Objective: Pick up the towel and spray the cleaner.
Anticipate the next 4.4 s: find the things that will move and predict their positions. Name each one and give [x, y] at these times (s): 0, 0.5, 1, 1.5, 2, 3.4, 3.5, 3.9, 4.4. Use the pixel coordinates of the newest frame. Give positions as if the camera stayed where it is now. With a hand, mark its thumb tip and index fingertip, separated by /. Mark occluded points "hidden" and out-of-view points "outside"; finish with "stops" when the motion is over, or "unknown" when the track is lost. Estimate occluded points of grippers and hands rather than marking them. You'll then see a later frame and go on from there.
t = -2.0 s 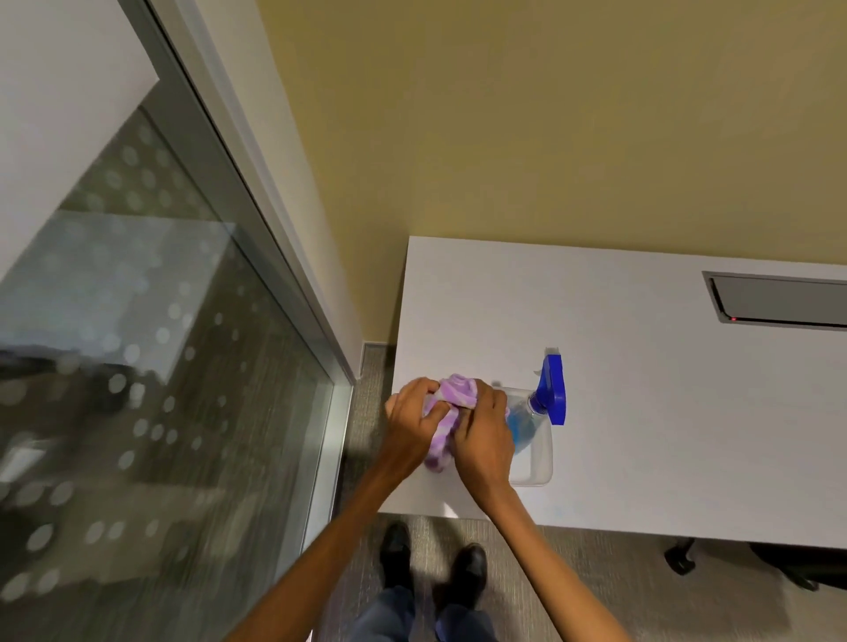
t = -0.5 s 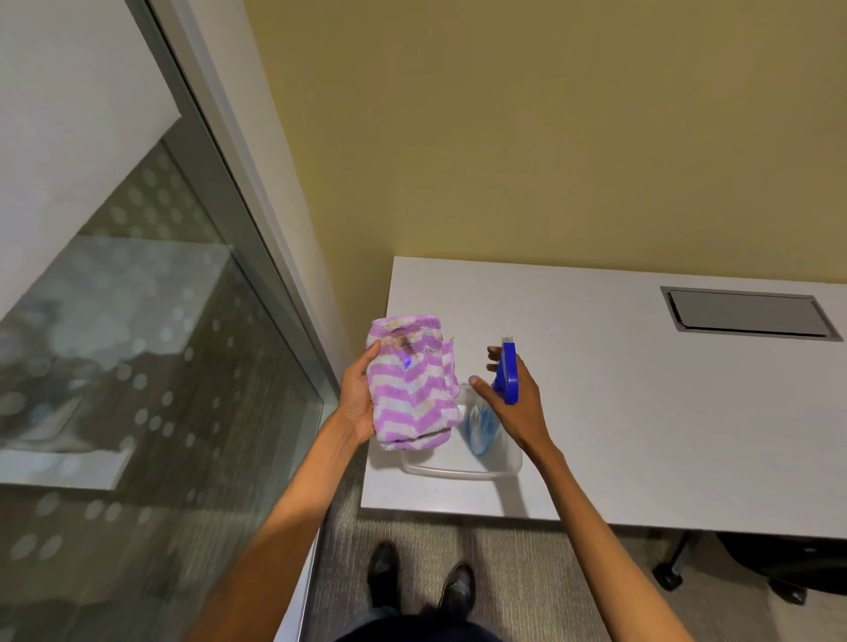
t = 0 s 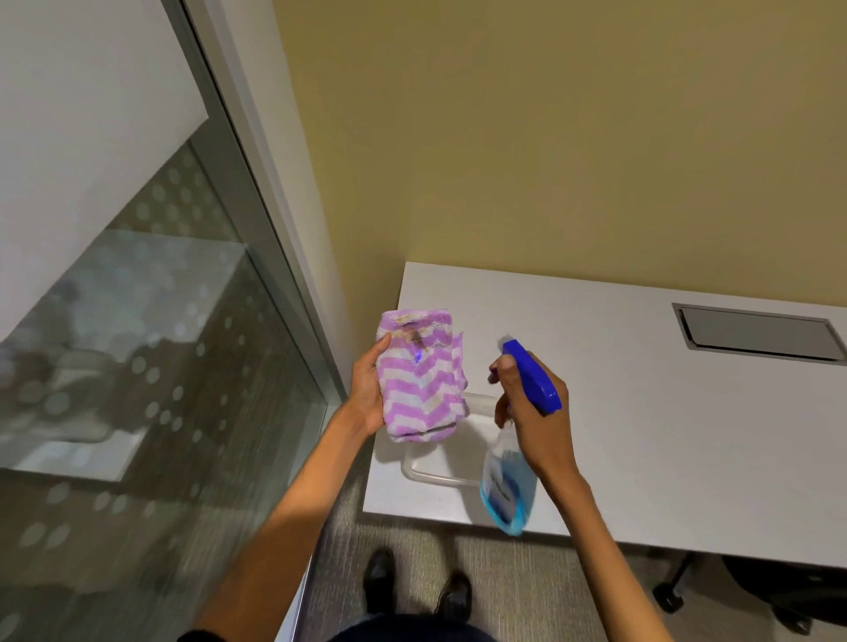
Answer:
purple and white zigzag towel: [421, 375] [445, 366] [444, 366] [449, 368] [444, 367] [396, 400] [395, 404] [409, 405] [415, 406]
spray bottle with blue trigger: [515, 447] [509, 502] [512, 502] [510, 501] [514, 528] [507, 420] [507, 420] [509, 421] [521, 418]
left hand: [397, 338]/[424, 348] [422, 331]/[445, 338] [419, 332]/[443, 337] [427, 335]/[453, 341] [417, 332]/[445, 338] [368, 364]/[396, 369] [367, 367]/[395, 372] [382, 368]/[409, 375] [389, 367]/[417, 375]
right hand: [507, 360]/[494, 379] [458, 392]/[471, 425] [467, 405]/[485, 439] [455, 403]/[477, 442] [450, 426]/[478, 460] [506, 367]/[516, 366] [507, 368]/[517, 365] [506, 374]/[523, 360] [499, 434]/[591, 406]

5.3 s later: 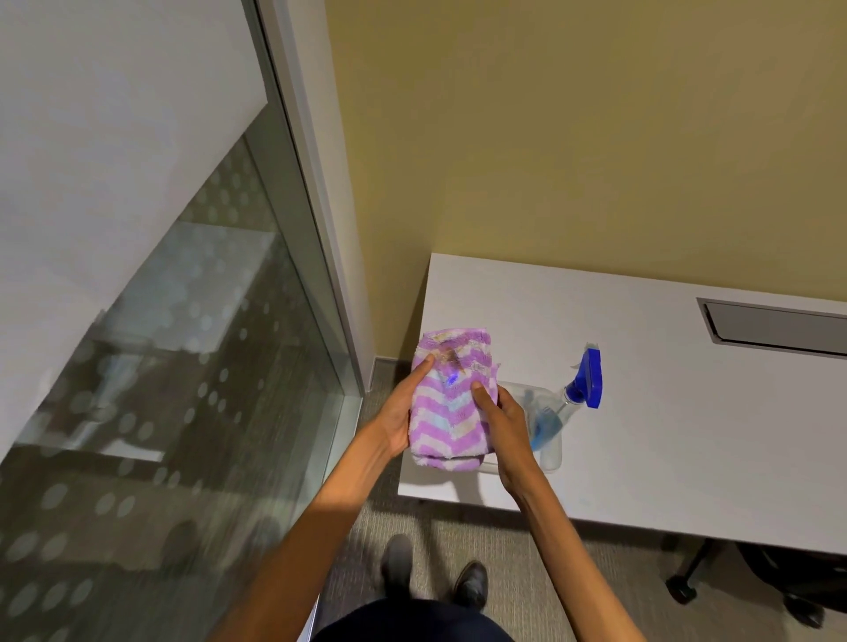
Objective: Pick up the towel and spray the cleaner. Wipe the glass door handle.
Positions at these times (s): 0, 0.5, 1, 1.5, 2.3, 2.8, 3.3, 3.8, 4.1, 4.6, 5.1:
purple and white zigzag towel: [451, 400] [455, 420] [433, 536] outside hidden hidden hidden hidden hidden hidden hidden
left hand: [440, 364]/[457, 375] [437, 389]/[454, 396] [427, 551]/[421, 508] outside unknown
right hand: [474, 384]/[473, 382] [480, 406]/[486, 403] [450, 508]/[454, 489] outside unknown

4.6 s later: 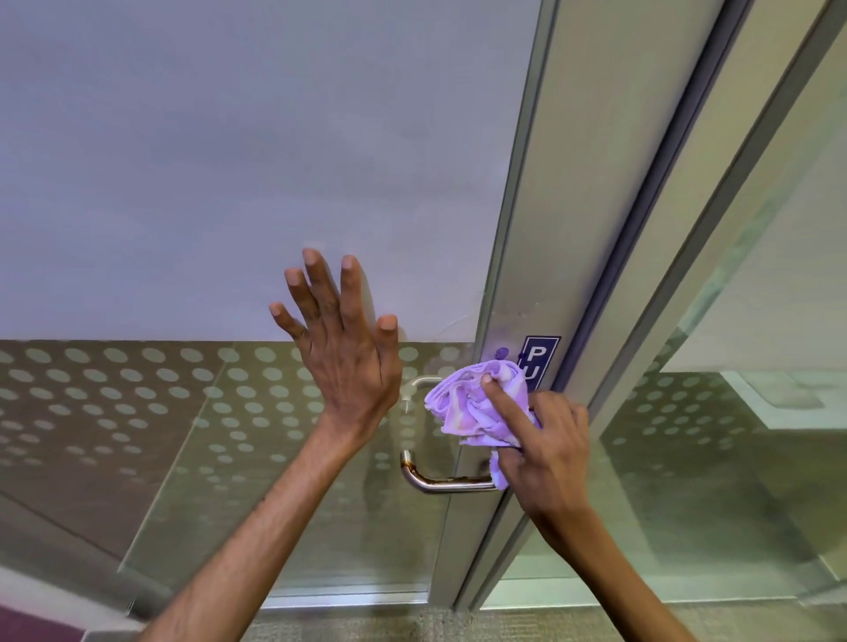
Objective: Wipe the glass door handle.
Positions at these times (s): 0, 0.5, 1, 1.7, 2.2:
purple and white zigzag towel: [479, 405] [482, 400] [493, 382] [508, 354] [689, 456]
right hand: [519, 442]/[498, 374] [517, 433]/[495, 369] [532, 415]/[502, 350] [545, 389]/[521, 326] [674, 458]/[742, 411]

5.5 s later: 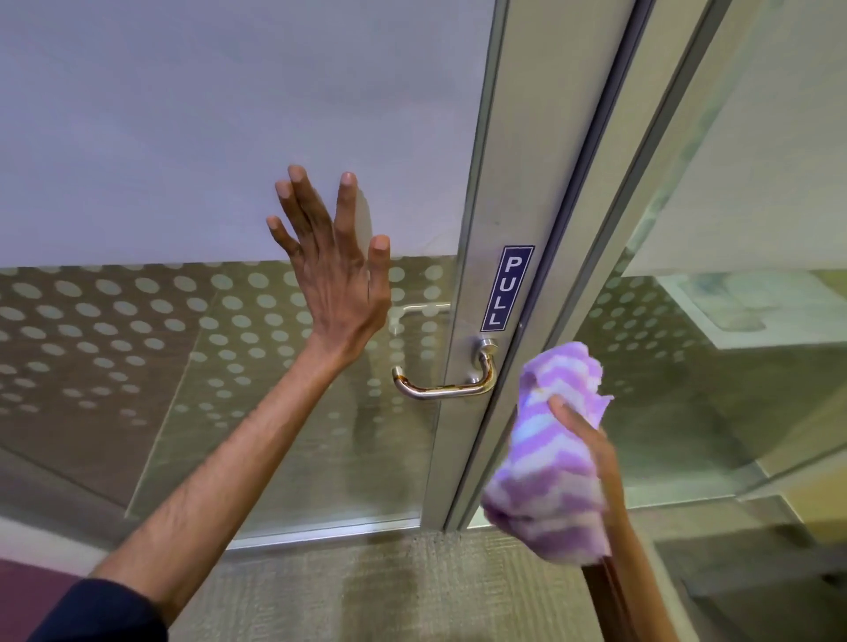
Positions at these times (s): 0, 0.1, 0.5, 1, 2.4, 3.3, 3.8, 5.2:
purple and white zigzag towel: hidden [545, 421] [505, 374] [491, 385] [360, 429] [504, 422] [499, 377] [401, 372]

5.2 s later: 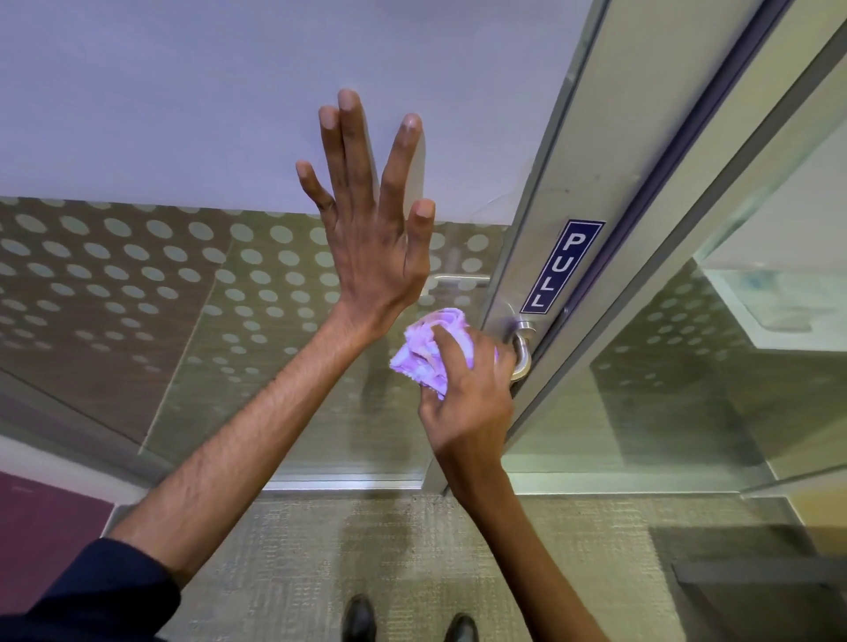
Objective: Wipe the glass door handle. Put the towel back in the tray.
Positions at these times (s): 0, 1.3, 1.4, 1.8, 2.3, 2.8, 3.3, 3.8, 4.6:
purple and white zigzag towel: [431, 349] [519, 390] [500, 393] [379, 439] [548, 499] [775, 636] outside outside outside
left hand: [423, 188]/[397, 102] [423, 193]/[396, 114] [422, 192]/[396, 114] [430, 192]/[402, 116] [492, 316]/[468, 247] [703, 537]/[724, 552] outside outside outside
right hand: [437, 393]/[438, 332] [499, 428]/[536, 379] [479, 437]/[514, 383] [364, 474]/[388, 409] [510, 503]/[549, 478] outside outside outside outside

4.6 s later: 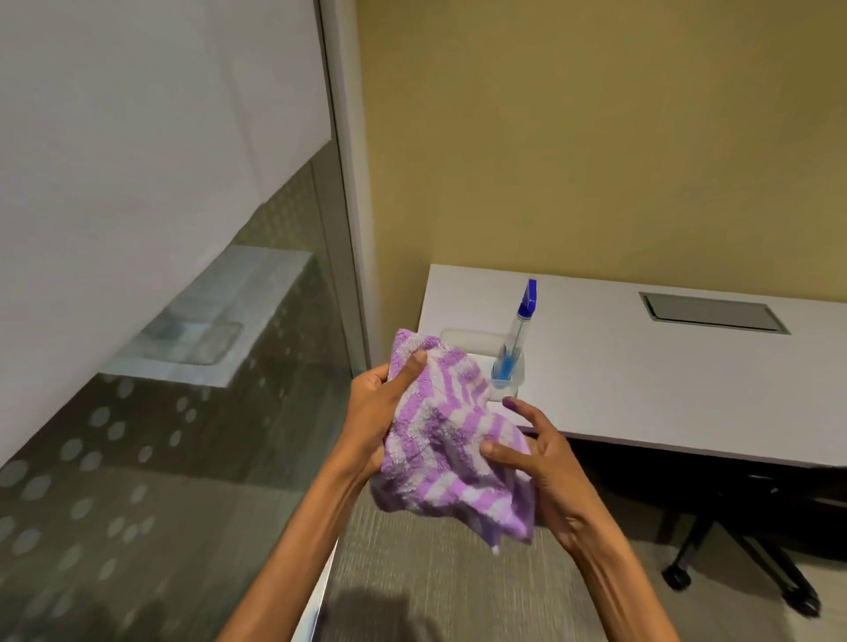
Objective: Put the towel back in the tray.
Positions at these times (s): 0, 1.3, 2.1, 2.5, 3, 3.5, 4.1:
purple and white zigzag towel: [449, 441] [497, 350] [468, 321] [469, 340] [468, 343] [470, 351] [473, 341]
left hand: [425, 358]/[429, 375] [475, 341]/[464, 332] [471, 311]/[456, 297] [466, 339]/[456, 324] [469, 336]/[451, 327] [463, 379]/[465, 359] [471, 346]/[464, 335]
right hand: [481, 452]/[497, 399] [519, 326]/[522, 325] [477, 333]/[480, 339] [472, 346]/[491, 340] [469, 359]/[477, 350] [468, 368]/[479, 361] [482, 355]/[482, 354]

